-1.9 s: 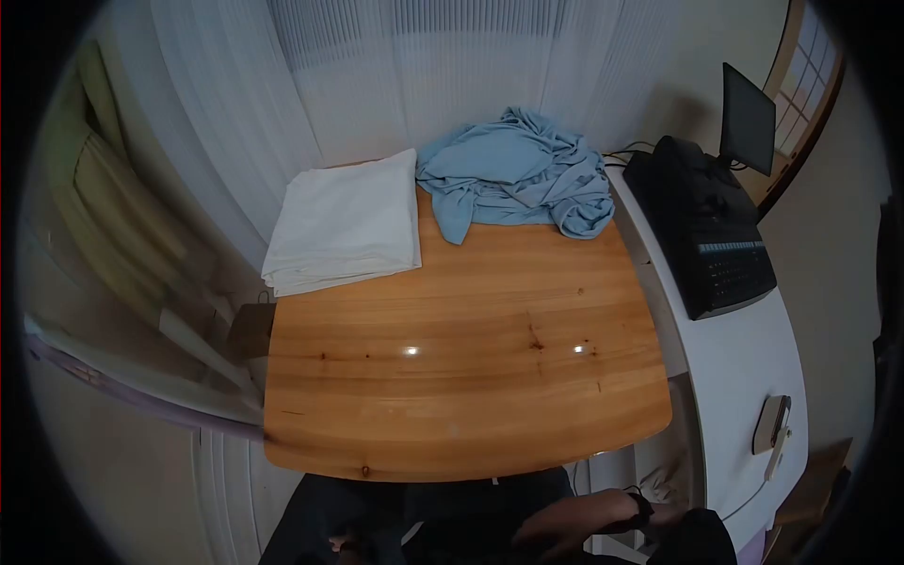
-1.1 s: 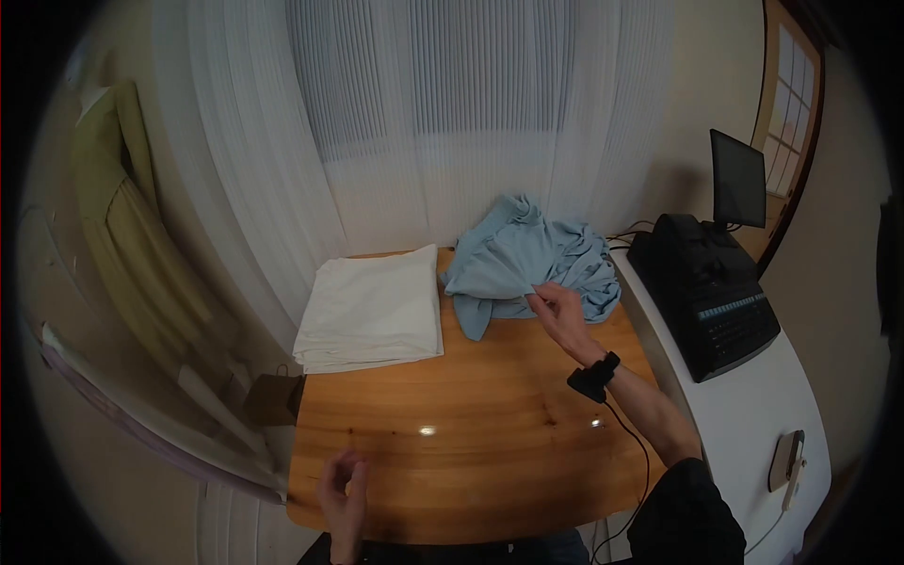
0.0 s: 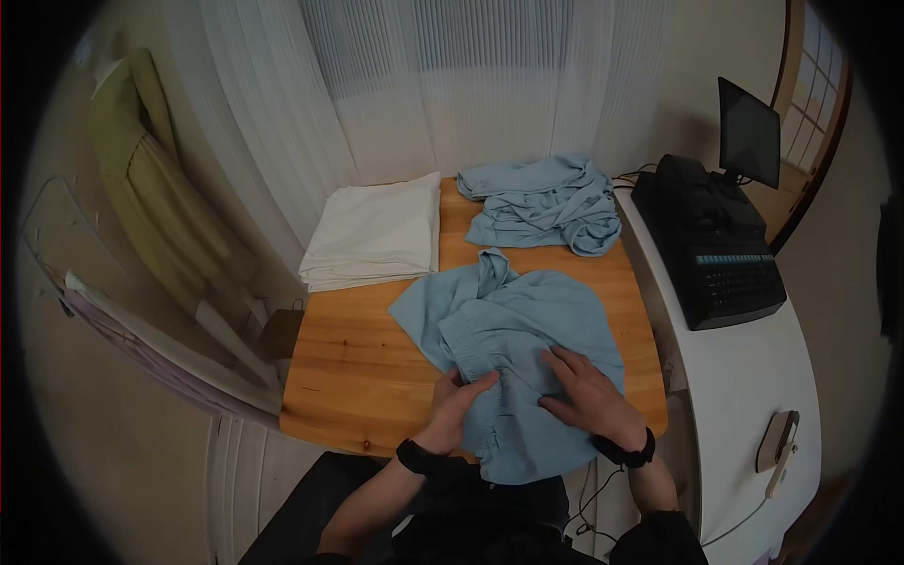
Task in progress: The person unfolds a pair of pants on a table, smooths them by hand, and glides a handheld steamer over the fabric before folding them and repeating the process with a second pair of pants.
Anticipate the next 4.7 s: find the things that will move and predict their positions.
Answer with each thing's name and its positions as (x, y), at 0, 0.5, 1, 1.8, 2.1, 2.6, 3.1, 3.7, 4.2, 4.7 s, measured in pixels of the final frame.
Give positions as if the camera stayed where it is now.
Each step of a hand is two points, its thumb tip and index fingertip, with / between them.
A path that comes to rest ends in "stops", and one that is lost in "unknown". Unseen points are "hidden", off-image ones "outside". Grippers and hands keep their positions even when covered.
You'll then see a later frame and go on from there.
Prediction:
light blue pants: (520, 353) (521, 355) (545, 366) (504, 327) (435, 356) (460, 353) (480, 358) (467, 358) (477, 365) (481, 346)
left hand: (493, 374)/(489, 359) (539, 433)/(566, 415) (560, 455)/(555, 440) (404, 374)/(410, 368) (321, 404)/(323, 399) (341, 392)/(345, 384) (311, 384)/(324, 375) (266, 356)/(283, 345) (286, 392)/(302, 384) (275, 375)/(290, 367)
right hand: (545, 402)/(548, 353) (605, 378)/(582, 347) (676, 349)/(675, 338) (474, 251)/(473, 236) (506, 373)/(515, 333) (558, 406)/(570, 396) (684, 374)/(682, 361) (640, 393)/(647, 385) (667, 387)/(654, 367) (745, 334)/(745, 309)

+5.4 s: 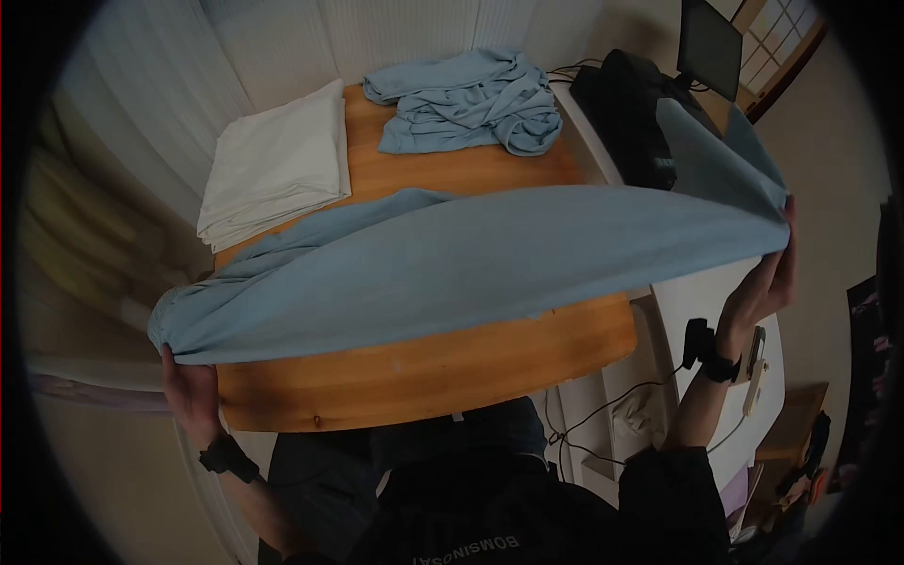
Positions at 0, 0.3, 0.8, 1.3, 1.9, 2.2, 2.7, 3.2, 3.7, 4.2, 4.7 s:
light blue pants: (452, 271) (419, 305) (390, 308) (389, 298) (373, 287) (382, 342) (399, 305) (416, 294) (416, 300) (408, 306) (407, 301)
left hand: (164, 341)/(176, 318) (195, 383)/(208, 364) (182, 399)/(182, 387) (262, 268)/(258, 233) (105, 307)/(105, 298) (94, 347)/(93, 351) (196, 262)/(189, 263) (278, 326)/(254, 275) (282, 356)/(268, 278) (312, 352)/(283, 295) (326, 387)/(308, 342)
right hand: (779, 235)/(782, 207) (644, 363)/(643, 353) (542, 228)/(543, 214) (533, 125)/(521, 116) (675, 157)/(660, 143) (750, 207)/(739, 196) (613, 173)/(611, 163) (574, 203)/(593, 192) (559, 237)/(578, 211) (540, 330)/(550, 284) (564, 357)/(569, 317)

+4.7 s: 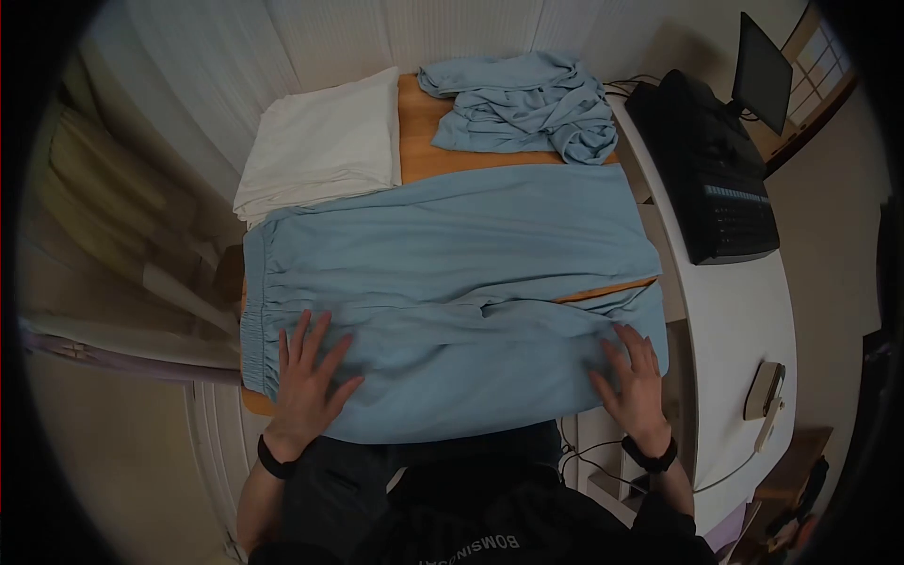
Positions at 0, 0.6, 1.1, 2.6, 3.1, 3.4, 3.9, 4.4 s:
light blue pants: (455, 304) (457, 297) (444, 305) (502, 298) (479, 300) (462, 309) stops
cream handheld steamer: (768, 395) (768, 395) (768, 395) (768, 395) (764, 394) (636, 327) (370, 383) (634, 325)
left hand: (361, 382)/(348, 335) (378, 413)/(347, 350) (345, 378)/(306, 331) (403, 417)/(370, 358) (321, 377)/(306, 381) (297, 373)/(298, 384) (302, 379)/(304, 382) (293, 380)/(298, 384)
right hand: (598, 374)/(609, 336) (614, 341)/(631, 292) (544, 312)/(564, 264) (776, 406)/(794, 410) (775, 399)/(766, 398) (639, 390)/(622, 384) (402, 432)/(402, 432) (633, 360)/(625, 362)

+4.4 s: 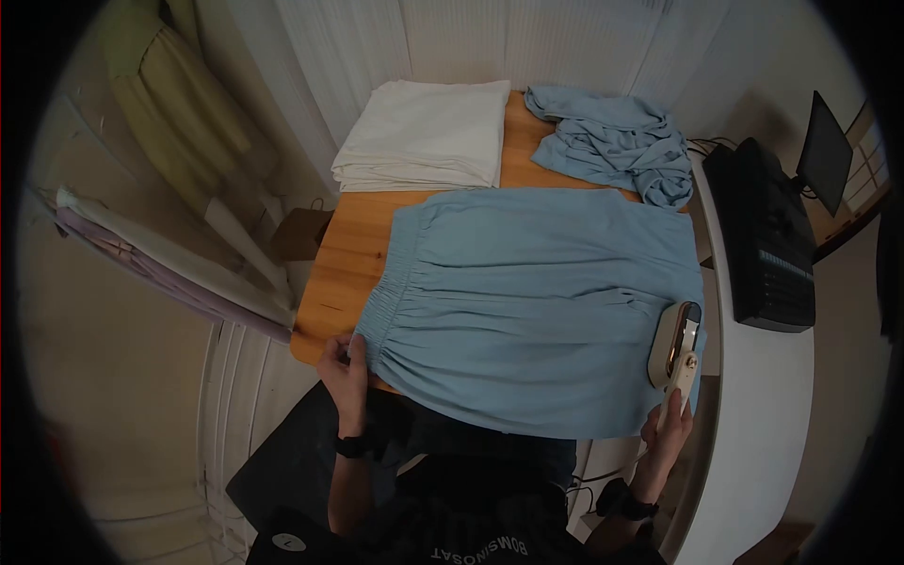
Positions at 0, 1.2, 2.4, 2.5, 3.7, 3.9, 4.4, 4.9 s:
light blue pants: (537, 308) (501, 317) (533, 308) (540, 310) (555, 292) (546, 297) (513, 309) (528, 309)
cream handheld steamer: (679, 356) (605, 340) (687, 301) (645, 269) (527, 312) (462, 355) (707, 341) (623, 387)
left hand: (356, 336)/(357, 342) (346, 347)/(346, 351) (351, 286)/(333, 282) (385, 244)/(366, 238) (327, 278)/(301, 266) (301, 268)/(284, 261) (223, 245)/(211, 241) (245, 249)/(236, 242)
right hand: (672, 387)/(664, 390) (632, 375)/(625, 375) (676, 321)/(668, 327) (636, 302)/(629, 303) (539, 361)/(525, 354) (489, 400)/(476, 393) (679, 378)/(672, 369) (630, 431)/(615, 417)

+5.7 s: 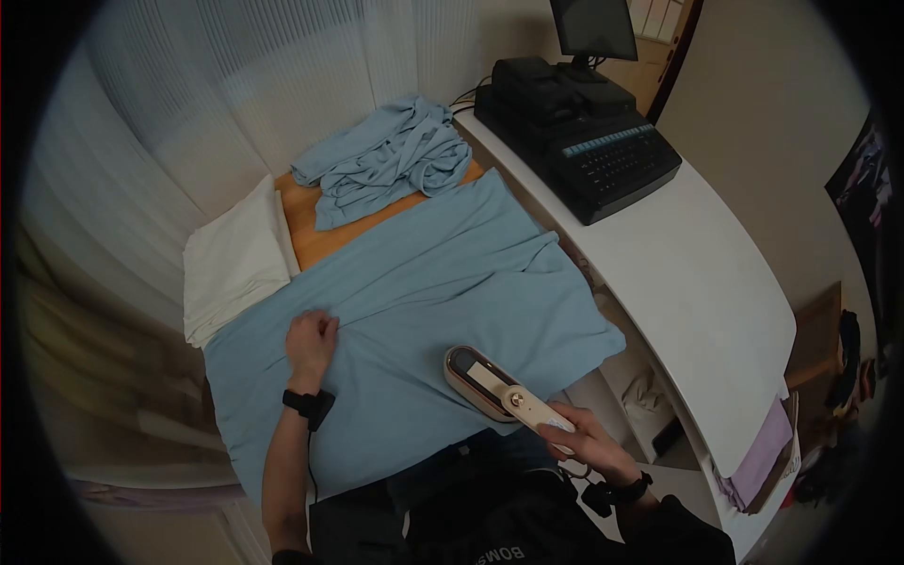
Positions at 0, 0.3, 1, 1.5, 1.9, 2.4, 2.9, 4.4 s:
light blue pants: (410, 332) (399, 332) (388, 331) (365, 342) (355, 343) (372, 342) (372, 342) (354, 358)
cream handheld steamer: (500, 393) (511, 326) (470, 416) (399, 302) (456, 251) (383, 259) (487, 202) (723, 303)
left hand: (337, 333)/(332, 322) (390, 396)/(381, 361) (360, 422)/(333, 362) (360, 425)/(328, 362) (341, 399)/(292, 346) (344, 401)/(293, 344) unknown
right hand: (538, 423)/(528, 414) (545, 356)/(535, 354) (520, 439)/(508, 427) (429, 343)/(424, 333) (478, 268)/(476, 282) (409, 267)/(410, 280) (501, 208)/(497, 223) (440, 307)/(436, 301)

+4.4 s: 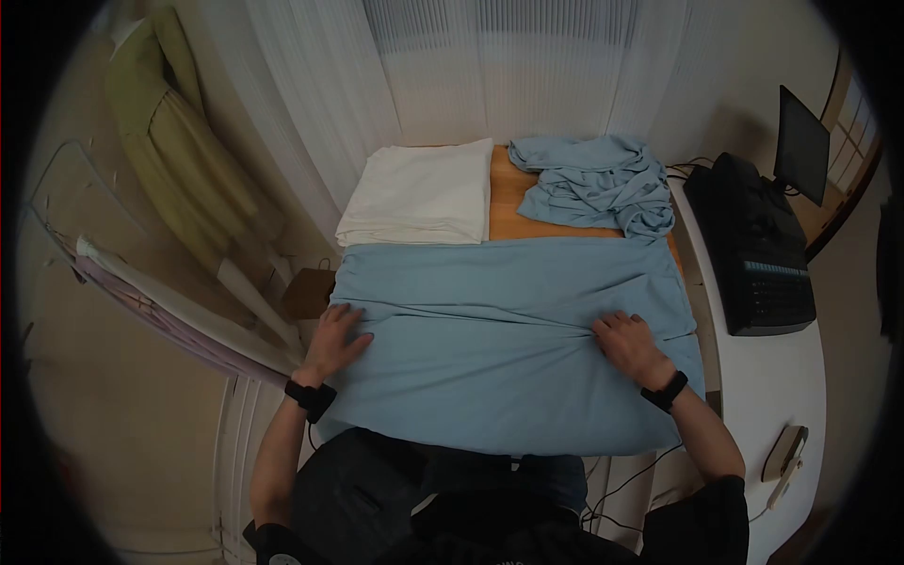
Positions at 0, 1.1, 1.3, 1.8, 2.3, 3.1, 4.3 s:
light blue pants: (508, 342) (496, 342) (491, 337) (479, 343) (511, 379) (516, 380) (501, 318)
left hand: (371, 341)/(362, 312) (342, 286)/(349, 284) (306, 264)/(308, 262) (252, 277)/(260, 265) (294, 386)/(313, 377) (234, 341)/(250, 332) (217, 299)/(229, 292)
right hand: (602, 339)/(602, 332) (638, 260)/(627, 251) (678, 240)/(674, 229) (747, 309)/(746, 291) (687, 439)/(693, 427) (709, 404)/(706, 403) (744, 259)/(745, 250)

